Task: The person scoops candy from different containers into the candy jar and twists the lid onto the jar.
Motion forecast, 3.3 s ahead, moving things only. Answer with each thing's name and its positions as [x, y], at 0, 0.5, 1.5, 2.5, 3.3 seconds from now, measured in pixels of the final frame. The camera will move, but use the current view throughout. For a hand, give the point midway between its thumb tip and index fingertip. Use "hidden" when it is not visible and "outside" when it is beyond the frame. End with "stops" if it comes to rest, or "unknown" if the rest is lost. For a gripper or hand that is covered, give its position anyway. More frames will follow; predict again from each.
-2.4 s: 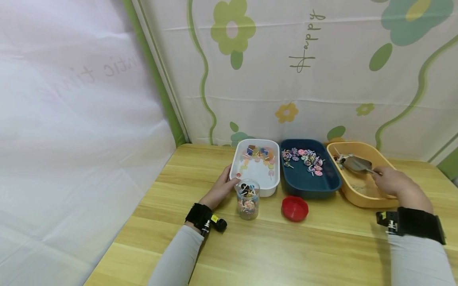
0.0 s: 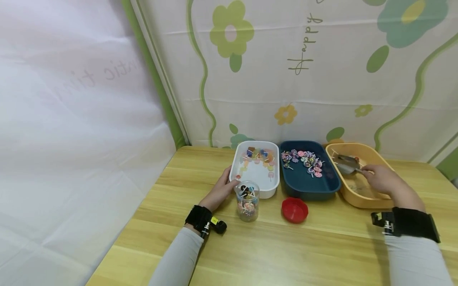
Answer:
metal scoop: [349, 164] [348, 162] hidden [349, 163] [358, 162]

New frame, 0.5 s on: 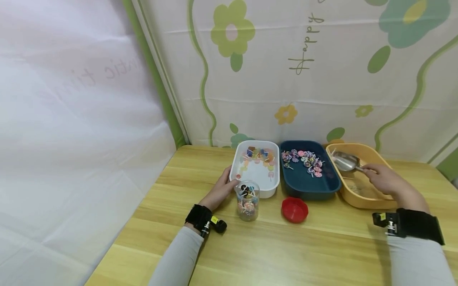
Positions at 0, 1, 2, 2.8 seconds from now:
metal scoop: [348, 162] hidden [350, 163] [359, 162]

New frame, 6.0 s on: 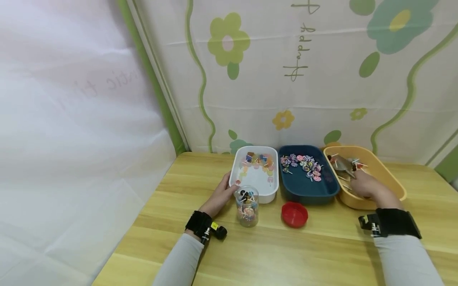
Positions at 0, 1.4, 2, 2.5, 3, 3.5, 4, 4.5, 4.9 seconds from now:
metal scoop: hidden [292, 156] [268, 185] [269, 186] [290, 178] [332, 184] [315, 229] stops

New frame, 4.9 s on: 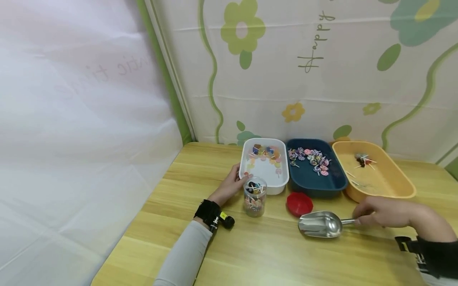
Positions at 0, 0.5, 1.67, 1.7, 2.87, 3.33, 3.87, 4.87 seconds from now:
red jar lid: [299, 204] [299, 204] [285, 201] [285, 199] [273, 188] [275, 191] [275, 191] [280, 199]
clear candy jar: [255, 197] [255, 197] [255, 199] [255, 199] [269, 206] [271, 207] [273, 208] [276, 215]
left hand: [246, 169] [246, 168] [257, 183] [258, 186] [276, 194] [279, 194] [281, 193] [282, 198]
right hand: [358, 223] [310, 202] [287, 201] [286, 197] [268, 189] [268, 195] [274, 191] [278, 201]

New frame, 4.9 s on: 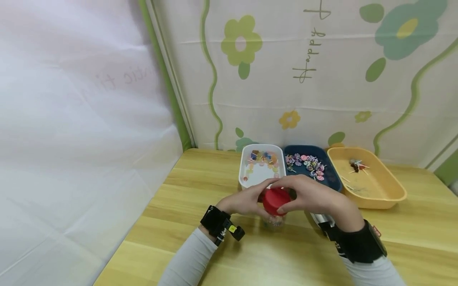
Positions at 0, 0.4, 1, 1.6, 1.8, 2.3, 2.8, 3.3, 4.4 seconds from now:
red jar lid: [276, 200] [276, 200] [277, 202] [276, 202] [275, 202] [278, 201] [277, 203] [277, 203] [288, 204]
clear candy jar: [273, 216] [274, 216] [275, 219] [275, 218] [275, 219] [274, 218] [276, 219] [277, 220] [285, 219]
left hand: [279, 199] [280, 200] [281, 202] [281, 201] [282, 203] [282, 201] [283, 203] [283, 204] [291, 219]
right hand: [274, 202] [275, 198] [273, 204] [271, 205] [270, 200] [276, 205] [274, 207] [274, 207] [286, 205]

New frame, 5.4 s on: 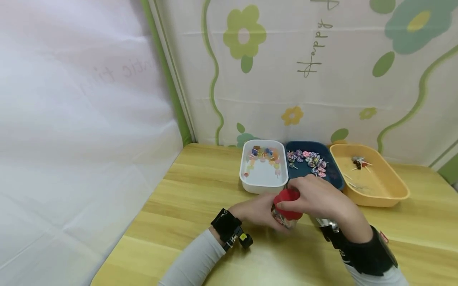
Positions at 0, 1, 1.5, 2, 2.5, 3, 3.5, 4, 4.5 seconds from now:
red jar lid: [288, 203] [285, 208] [282, 204] [283, 191] [285, 206] [285, 200] [288, 202] [288, 200] hidden
clear candy jar: [283, 218] [276, 218] [273, 215] [274, 203] [272, 215] [273, 212] [275, 213] [276, 212] hidden
left hand: [295, 222] [284, 223] [282, 219] [284, 207] [281, 222] [283, 218] [286, 220] [287, 218] unknown
right hand: [285, 204] [280, 209] [280, 210] [279, 189] [281, 208] [279, 202] [285, 206] [279, 205] unknown

